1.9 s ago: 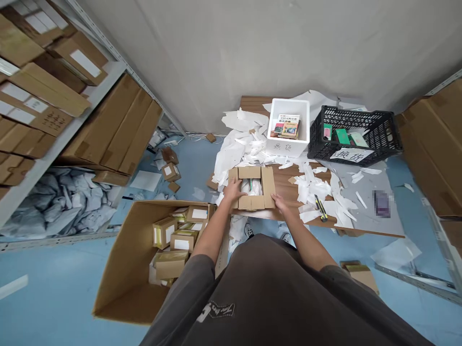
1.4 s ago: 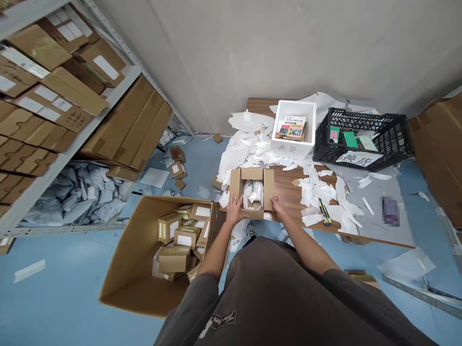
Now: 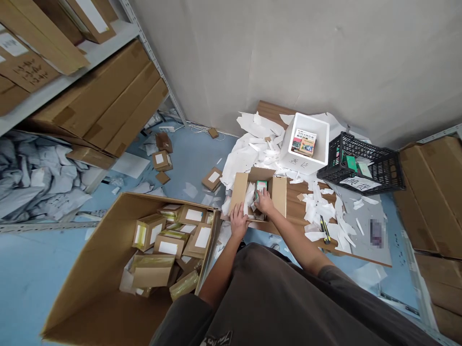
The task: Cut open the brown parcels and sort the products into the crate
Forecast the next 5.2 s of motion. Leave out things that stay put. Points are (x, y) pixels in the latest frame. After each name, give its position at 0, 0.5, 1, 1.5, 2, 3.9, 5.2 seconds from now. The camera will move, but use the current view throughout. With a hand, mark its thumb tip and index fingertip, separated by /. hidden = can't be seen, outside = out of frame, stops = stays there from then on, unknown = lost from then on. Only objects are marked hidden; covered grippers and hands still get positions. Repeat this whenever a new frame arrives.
green and white product box: (261, 190) (261, 192) (260, 192) (291, 197) (306, 221) (306, 212) (306, 214)
left hand: (249, 221)/(250, 219) (249, 223)/(251, 221) (249, 221)/(249, 220) (275, 216)/(285, 201) (300, 227)/(305, 217) (309, 213)/(299, 200) (304, 217)/(304, 200)
right hand: (256, 204)/(256, 191) (254, 201)/(254, 189) (256, 204)/(254, 188) (291, 209)/(289, 187) (304, 220)/(301, 205) (304, 217)/(305, 202) (314, 208)/(312, 206)

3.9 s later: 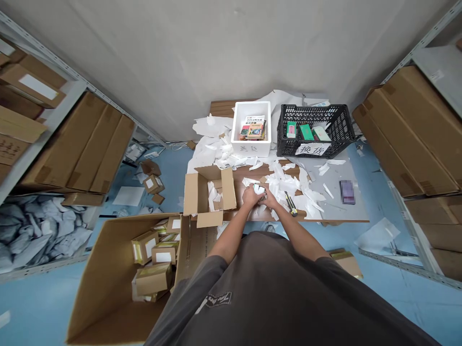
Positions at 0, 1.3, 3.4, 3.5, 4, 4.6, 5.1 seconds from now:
green and white product box: (258, 195) (257, 196) (255, 195) (254, 196) (247, 211) stops
pink tumbler: hidden (258, 192) (258, 183) (258, 178) (260, 167) (259, 161) (257, 161)
left hand: (264, 194)/(254, 185) (258, 200)/(257, 184) (263, 201)/(256, 181) (262, 200)/(252, 176) (262, 185)/(252, 155) (264, 187)/(250, 149) (261, 188)/(247, 149)
right hand: (258, 200)/(259, 185) (265, 189)/(264, 187) (264, 184)/(263, 172) (264, 179)/(265, 166) (259, 173)/(262, 149) (254, 174)/(269, 143) (251, 177)/(264, 146)

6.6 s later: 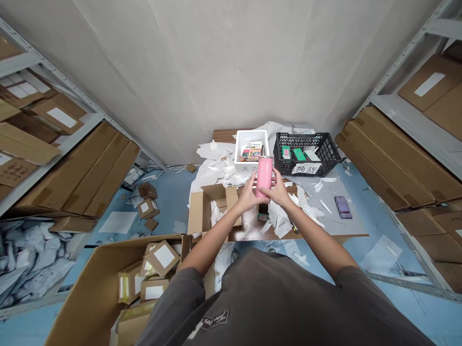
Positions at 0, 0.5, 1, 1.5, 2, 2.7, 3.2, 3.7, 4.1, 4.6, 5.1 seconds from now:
pink tumbler: (264, 177) (264, 179) (263, 183) (261, 197) (264, 198) (266, 208) (265, 209) hidden hidden hidden hidden
left hand: (271, 201)/(255, 169) (270, 201)/(255, 171) (266, 203)/(255, 175) (256, 192)/(263, 180) (259, 197)/(265, 187) (268, 214)/(271, 204) (265, 206)/(262, 203) (265, 212)/(262, 203) (266, 208)/(263, 206) (263, 205)/(259, 198) (264, 211)/(263, 204)
right hand: (259, 189)/(269, 167) (257, 190)/(265, 168) (260, 194)/(267, 170) (263, 209)/(262, 186) (266, 213)/(270, 201) (269, 208)/(272, 212) (271, 209)/(272, 209) (265, 213)/(265, 206) (268, 211)/(267, 206) (268, 212)/(266, 207) (267, 212)/(270, 206)

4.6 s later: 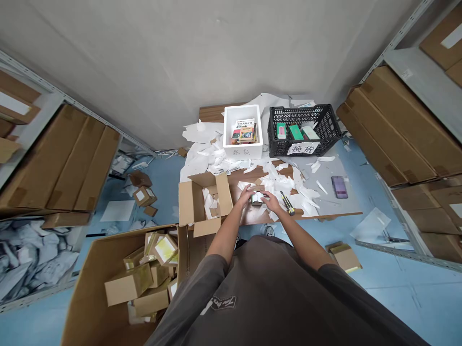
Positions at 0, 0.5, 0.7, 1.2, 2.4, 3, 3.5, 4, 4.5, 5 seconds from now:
green and white product box: (257, 200) (257, 199) (257, 199) (258, 200) (256, 195) (255, 188) (261, 162) (294, 134) (290, 127) (290, 127)
left hand: (256, 191)/(252, 184) (256, 198)/(256, 190) (258, 204)/(256, 195) (259, 202)/(257, 197) (256, 201)/(248, 186) (258, 195)/(248, 184) (260, 179)/(252, 162) (297, 141)/(291, 130) (284, 127)/(276, 119) (266, 143)/(260, 133)
right hand: (261, 198)/(259, 193) (261, 198)/(263, 192) (261, 202)/(261, 194) (262, 201)/(261, 196) (259, 200)/(259, 187) (255, 196)/(257, 181) (259, 178)/(267, 162) (298, 141)/(303, 130) (298, 129)/(300, 122) (277, 144)/(280, 135)

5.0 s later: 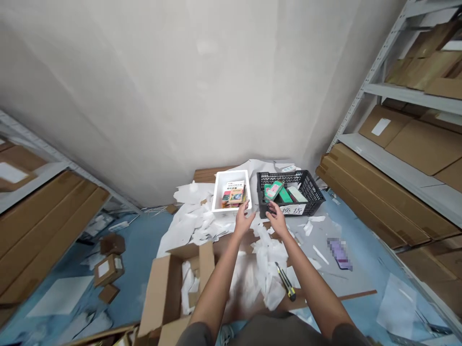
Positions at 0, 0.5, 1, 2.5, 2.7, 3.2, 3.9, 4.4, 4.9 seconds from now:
open brown cardboard carton: (180, 288) (186, 289) (193, 280) outside (363, 329) stops
left hand: (255, 212)/(249, 200) (194, 286)/(193, 272) (182, 326)/(179, 329) outside outside/(444, 341) (332, 318)/(330, 292) outside outside outside
right hand: (266, 211)/(268, 201) (194, 283)/(196, 267) (201, 320)/(203, 317) outside outside (380, 322)/(379, 295) outside outside outside

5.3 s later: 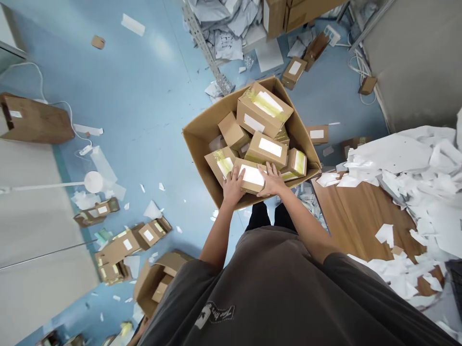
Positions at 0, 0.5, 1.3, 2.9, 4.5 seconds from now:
small taped brown parcel with white label: (250, 177) (247, 178) (368, 218) (395, 249) (397, 249)
left hand: (245, 191)/(245, 169) (238, 194)/(242, 164) (333, 215)/(373, 203) (368, 248)/(385, 242) (367, 248)/(386, 241)
right hand: (257, 196)/(256, 166) (258, 195)/(250, 168) (347, 231)/(376, 209) (373, 259)/(384, 252) (368, 257)/(384, 248)

